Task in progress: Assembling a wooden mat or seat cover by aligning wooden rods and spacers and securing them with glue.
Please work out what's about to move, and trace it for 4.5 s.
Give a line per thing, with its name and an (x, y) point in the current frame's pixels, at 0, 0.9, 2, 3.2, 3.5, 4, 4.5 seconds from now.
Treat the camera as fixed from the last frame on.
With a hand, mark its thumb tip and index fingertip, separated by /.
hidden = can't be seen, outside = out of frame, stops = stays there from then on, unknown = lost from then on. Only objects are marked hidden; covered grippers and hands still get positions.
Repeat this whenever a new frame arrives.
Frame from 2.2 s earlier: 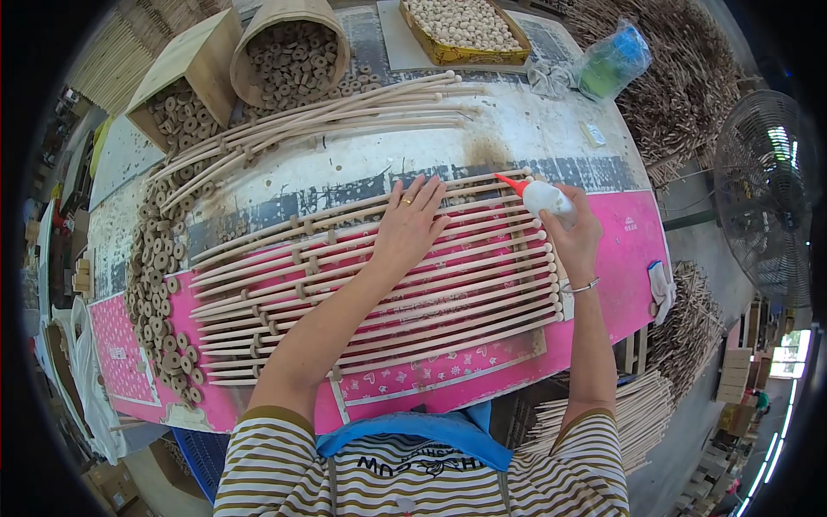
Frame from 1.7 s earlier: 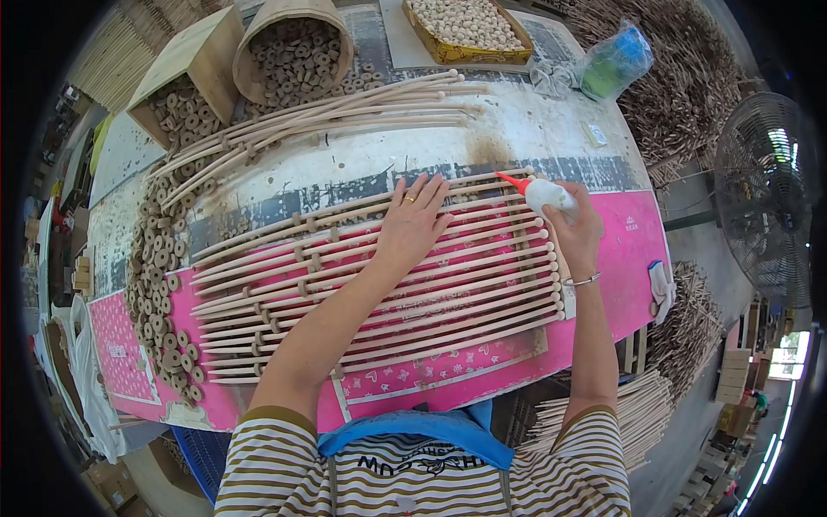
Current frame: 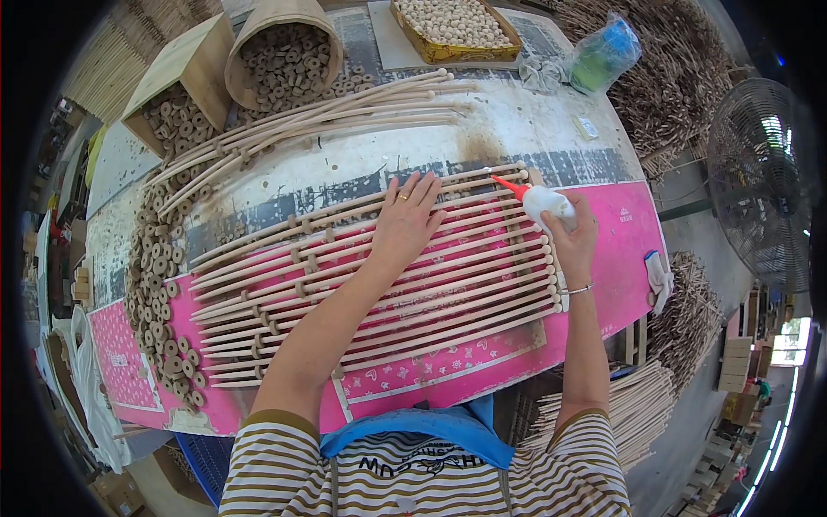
white glue bottle with red nozzle: (544, 204) (543, 205) (546, 220) (552, 229) (550, 234) stops
right hand: (546, 212)/(557, 196) (542, 213)/(555, 198) (547, 229)/(560, 213) (552, 240)/(565, 224) (552, 245)/(564, 230) stops

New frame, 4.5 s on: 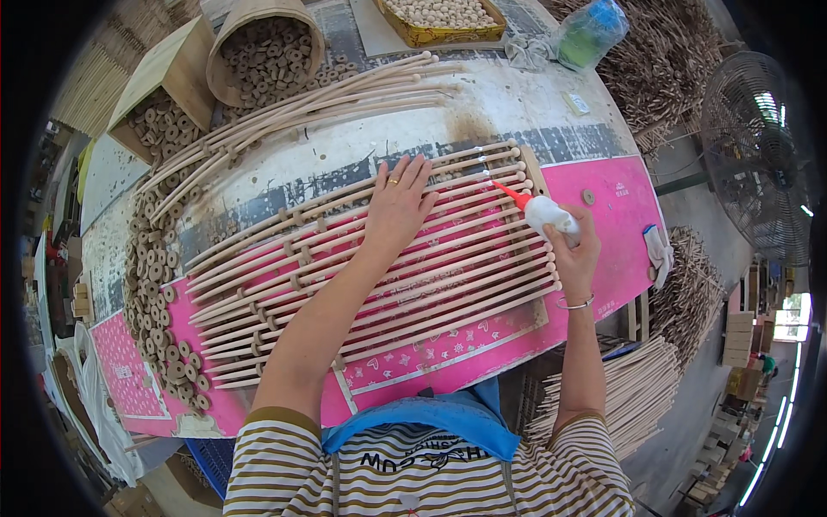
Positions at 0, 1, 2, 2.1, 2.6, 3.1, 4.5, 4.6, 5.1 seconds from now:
white glue bottle with red nozzle: (545, 215) (550, 232) (550, 249) (549, 249) (556, 261) (565, 264) (555, 263) (552, 264) (556, 274)
right hand: (548, 225)/(560, 210) (554, 241)/(566, 227) (553, 259)/(566, 243) (553, 260)/(566, 245) (559, 271)/(573, 257) (566, 275)/(581, 261) (556, 276)/(571, 257) (553, 278)/(568, 259) (557, 287)/(572, 269)

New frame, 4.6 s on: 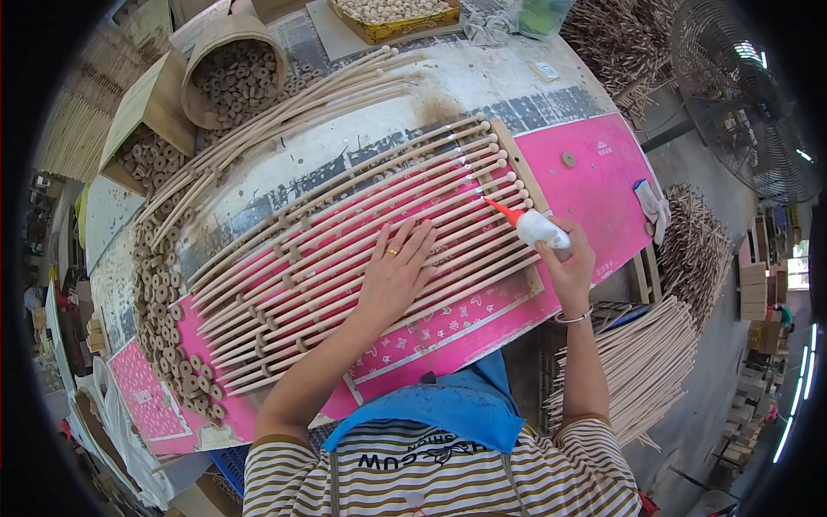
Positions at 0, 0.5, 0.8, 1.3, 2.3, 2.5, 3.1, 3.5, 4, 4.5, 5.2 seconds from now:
white glue bottle with red nozzle: (538, 230) (544, 239) (541, 241) (541, 241) (549, 251) (541, 255) (554, 262) (552, 266) (552, 273) (544, 279) (556, 285)
right hand: (541, 243)/(553, 222) (546, 252)/(559, 232) (544, 254)/(557, 235) (542, 254)/(556, 235) (549, 265)/(563, 246) (545, 268)/(558, 249) (553, 275)/(568, 257) (550, 281)/(564, 263) (551, 288)/(567, 269) (546, 294)/(561, 276) (553, 301)/(568, 284)

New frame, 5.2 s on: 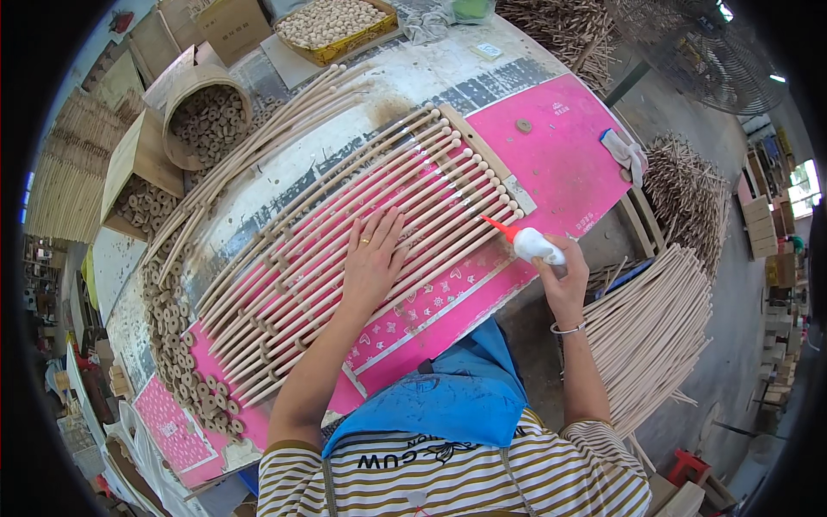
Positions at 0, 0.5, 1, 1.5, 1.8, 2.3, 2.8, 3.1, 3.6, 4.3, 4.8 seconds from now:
white glue bottle with red nozzle: (534, 246) (532, 249) (535, 254) (539, 263) (537, 265) (532, 261) (530, 247) (542, 218) (540, 215) (546, 152) (524, 150)
small square glue tray: (487, 52) (487, 52) (487, 52) (487, 52) (487, 52) (487, 52) (487, 52) (487, 52) (484, 52) (467, 104) (471, 112)
right hand: (534, 262)/(545, 242) (534, 265)/(546, 245) (538, 270)/(548, 251) (542, 278)/(554, 258) (539, 280)/(552, 261) (535, 278)/(548, 258) (532, 261)/(546, 241) (547, 229)/(560, 208) (544, 222)/(555, 206) (548, 153)/(560, 142) (523, 155)/(535, 142)

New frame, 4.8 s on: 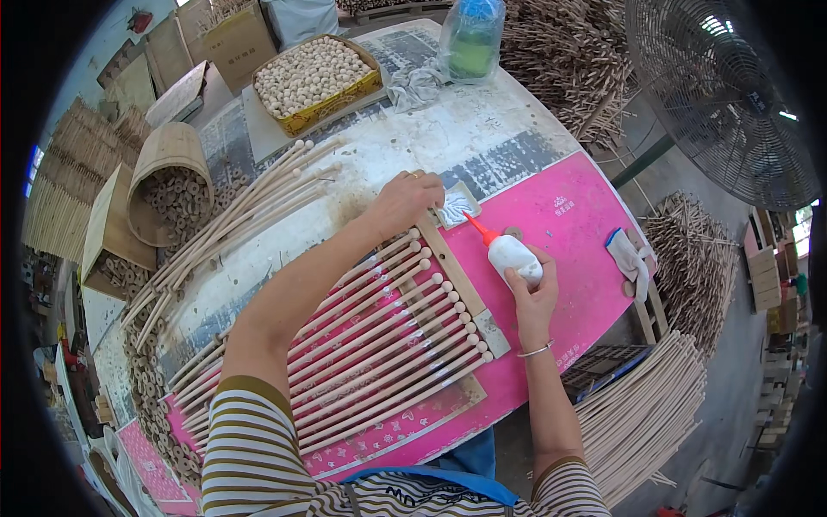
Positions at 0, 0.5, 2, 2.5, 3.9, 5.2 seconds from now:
ball-tipped wooden rod: (359, 425) (359, 425) (354, 449) (369, 433) (359, 440) (329, 422)
left hand: (428, 204)/(436, 205) (294, 291)/(299, 277) (315, 482)/(314, 471) (299, 478)/(300, 469) (290, 469)/(287, 461) (296, 456)/(287, 439)
right hand: (509, 271)/(527, 252) (512, 270)/(537, 244) (328, 479)/(320, 461) (406, 424)/(399, 404) (461, 390)/(462, 396) (617, 288)/(631, 284)

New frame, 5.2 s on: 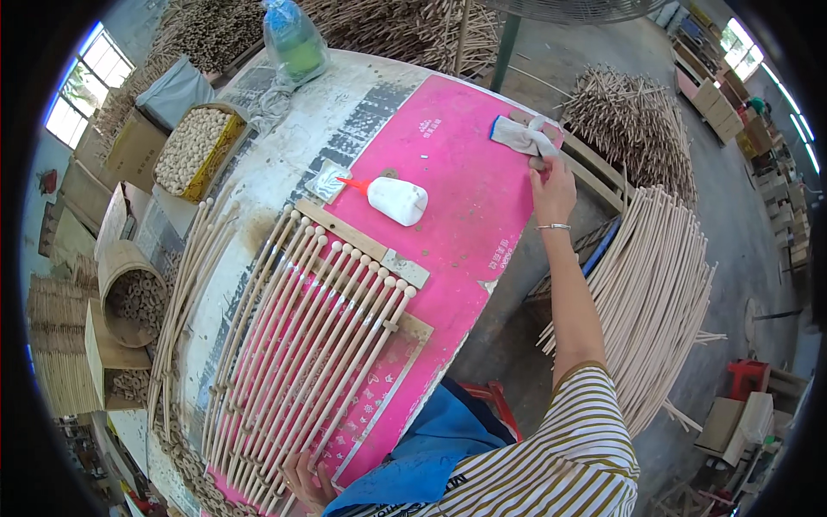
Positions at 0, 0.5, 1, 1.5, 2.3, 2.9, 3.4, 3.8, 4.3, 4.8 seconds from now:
small solid brown disc: (536, 163) (415, 218) (274, 275) (200, 311) (209, 322) (293, 366) (384, 399) (374, 393) (365, 396) (366, 395)
dark pen-like metal tool: hidden hidden hidden hidden (288, 121) (456, 245) (453, 351) stops
left hand: (321, 465)/(305, 453) (324, 404)/(305, 376) (252, 286)/(250, 263) (236, 323)/(237, 302) (265, 348)/(262, 329) (415, 392)/(412, 375) (423, 385)/(399, 362) stops
right hand: (535, 173)/(547, 162) (440, 218)/(443, 192) (285, 179)/(269, 162) (301, 93)/(309, 87) (299, 120)/(304, 109) (435, 258)/(435, 256) (424, 358)/(426, 353) (418, 362)/(425, 359) stops

